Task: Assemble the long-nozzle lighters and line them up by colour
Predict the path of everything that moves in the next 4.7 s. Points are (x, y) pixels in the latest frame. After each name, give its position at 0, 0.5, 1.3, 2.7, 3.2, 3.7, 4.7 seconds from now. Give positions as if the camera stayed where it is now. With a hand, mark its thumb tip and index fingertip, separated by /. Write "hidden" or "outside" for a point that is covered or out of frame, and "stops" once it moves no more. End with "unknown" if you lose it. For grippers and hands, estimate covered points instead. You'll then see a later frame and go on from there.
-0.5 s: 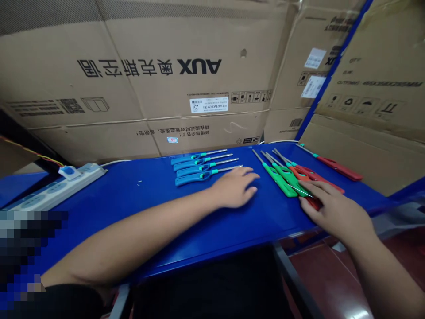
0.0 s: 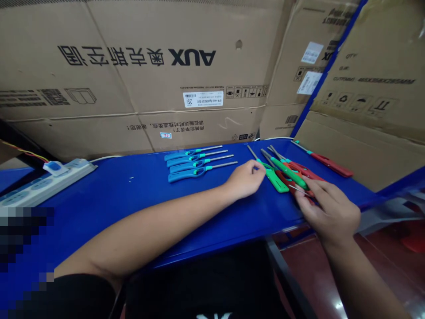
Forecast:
small screwdriver with dark red handle: (304, 192) (213, 237) (283, 180) (272, 204) hidden hidden (184, 189)
green long-nozzle lighter: (286, 170) (228, 196) (215, 197) (199, 183) (197, 184) (177, 190) (177, 190)
green long-nozzle lighter: (272, 175) (272, 175) (270, 176) (253, 189) (253, 189) (212, 205) (212, 204)
left hand: (265, 171)/(265, 170) (223, 188)/(221, 197) (196, 207)/(200, 198) (204, 215)/(208, 198) (203, 214)/(207, 203) (207, 220)/(207, 202) (196, 217)/(191, 208)
right hand: (298, 191)/(298, 179) (214, 226)/(209, 219) (285, 182)/(282, 176) (264, 199)/(274, 207) (266, 187)/(285, 199) (196, 186)/(208, 192) (179, 195)/(167, 184)

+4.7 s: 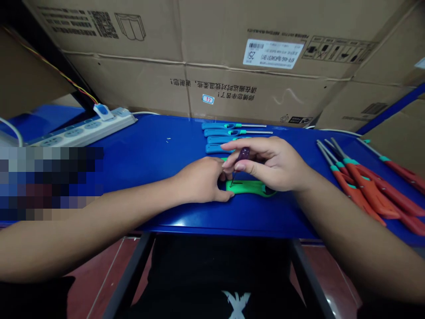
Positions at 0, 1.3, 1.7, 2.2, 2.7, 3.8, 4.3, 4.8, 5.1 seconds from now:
small screwdriver with dark red handle: (240, 163) (261, 132) (221, 137) (216, 136) (217, 136) hidden (210, 138) (211, 147) (211, 147)
green long-nozzle lighter: (226, 161) (226, 161) (225, 164) (226, 165) (232, 161) (218, 164) (232, 163) stops
left hand: (233, 195)/(228, 184) (170, 141)/(161, 139) (206, 172)/(208, 157) (213, 174)/(209, 163) (213, 176)/(212, 163) stops
right hand: (233, 169)/(219, 152) (249, 137)/(244, 116) (212, 134)/(211, 122) (205, 132)/(212, 139) (212, 144)/(216, 140) (190, 141)/(194, 138) (207, 146)/(193, 140) (207, 139)/(201, 132) (205, 140)/(207, 136)

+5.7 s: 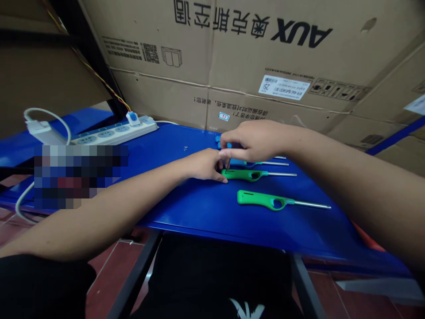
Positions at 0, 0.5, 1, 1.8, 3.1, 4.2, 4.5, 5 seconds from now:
small screwdriver with dark red handle: (228, 154) (232, 153) (232, 151) (244, 156) (277, 160) stops
left hand: (227, 183)/(226, 171) (227, 182)/(222, 175) (227, 182)/(223, 175) (229, 177)/(225, 175) (226, 167)/(220, 164) (232, 169)/(221, 167) (232, 169)/(220, 167) (191, 144)/(182, 145)
right hand: (228, 156)/(226, 153) (231, 160)/(219, 155) (230, 158)/(225, 154) (244, 156)/(237, 156) (272, 161)/(266, 161) stops

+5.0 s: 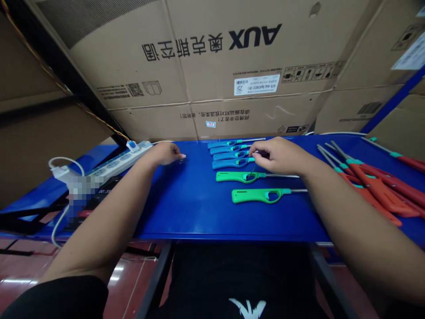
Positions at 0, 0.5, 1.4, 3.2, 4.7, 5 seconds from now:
small screwdriver with dark red handle: (260, 155) (261, 155) (260, 155) outside hidden (338, 221)
green long-nozzle lighter: (244, 177) (244, 177) (244, 177) (236, 163) (232, 161) (232, 161)
green long-nozzle lighter: (264, 195) (264, 195) (264, 195) (248, 173) (245, 168) (245, 168)
orange long-nozzle lighter: (379, 189) (379, 189) (379, 189) (379, 189) (258, 187) (254, 186)
orange long-nozzle lighter: (367, 197) (367, 197) (367, 197) (367, 197) hidden (324, 195)
left hand: (185, 156)/(178, 158) (185, 160)/(179, 160) (183, 163)/(179, 161) (242, 178)/(245, 162) (247, 201)/(256, 181) (240, 196)/(242, 180)
right hand: (256, 158)/(251, 158) (255, 159)/(252, 159) (256, 159)/(252, 160) outside unknown

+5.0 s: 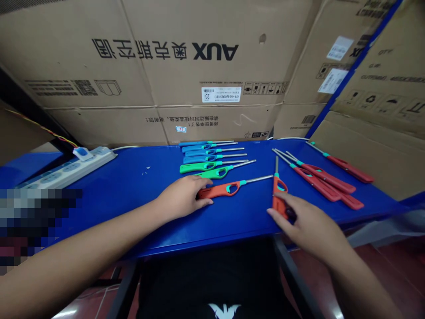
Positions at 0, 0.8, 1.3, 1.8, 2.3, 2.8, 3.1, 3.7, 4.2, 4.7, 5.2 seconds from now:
small screwdriver with dark red handle: (290, 213) (244, 204) (219, 153) (196, 168) (194, 169) (196, 179) (195, 180) (194, 175) (194, 180) (192, 175) (193, 174)
orange long-nozzle lighter: (224, 190) (221, 187) (221, 188) (213, 191) (220, 189) stops
orange long-nozzle lighter: (279, 192) (232, 201) (224, 207) stops
left hand: (211, 201)/(213, 185) (203, 205)/(207, 184) (200, 202)/(198, 187) (202, 202)/(198, 194) (204, 202)/(196, 196) (204, 202)/(198, 195) stops
right hand: (272, 208)/(275, 193) (233, 206)/(231, 200) (215, 128)/(215, 161) (190, 145)/(195, 171) (176, 170)/(197, 179) (182, 175)/(191, 175) (186, 177)/(182, 170) (191, 183)/(185, 180) (186, 176)/(198, 176) (189, 183)/(187, 182) (187, 178)/(191, 178)

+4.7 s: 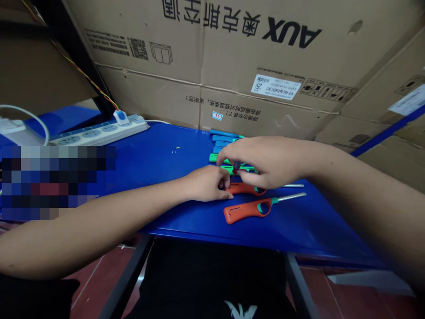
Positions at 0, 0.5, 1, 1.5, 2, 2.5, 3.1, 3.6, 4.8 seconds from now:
small screwdriver with dark red handle: (236, 167) (236, 167) (239, 167) (246, 167) (247, 167) (258, 163) (260, 164) (259, 164) (255, 190)
left hand: (232, 198)/(225, 189) (231, 196)/(227, 188) (231, 195)/(227, 189) (229, 195)/(227, 189) (232, 197)/(227, 189) (231, 184)/(228, 185) (233, 178)/(226, 177) (179, 143)/(171, 144) (229, 227)/(229, 202)
right hand: (233, 175)/(227, 173) (231, 169)/(230, 170) (232, 173)/(229, 172) (238, 168)/(229, 163) (248, 173)/(230, 162) (261, 167)/(248, 158) (260, 169)/(248, 164) (260, 168)/(247, 161) (260, 180)/(248, 184)

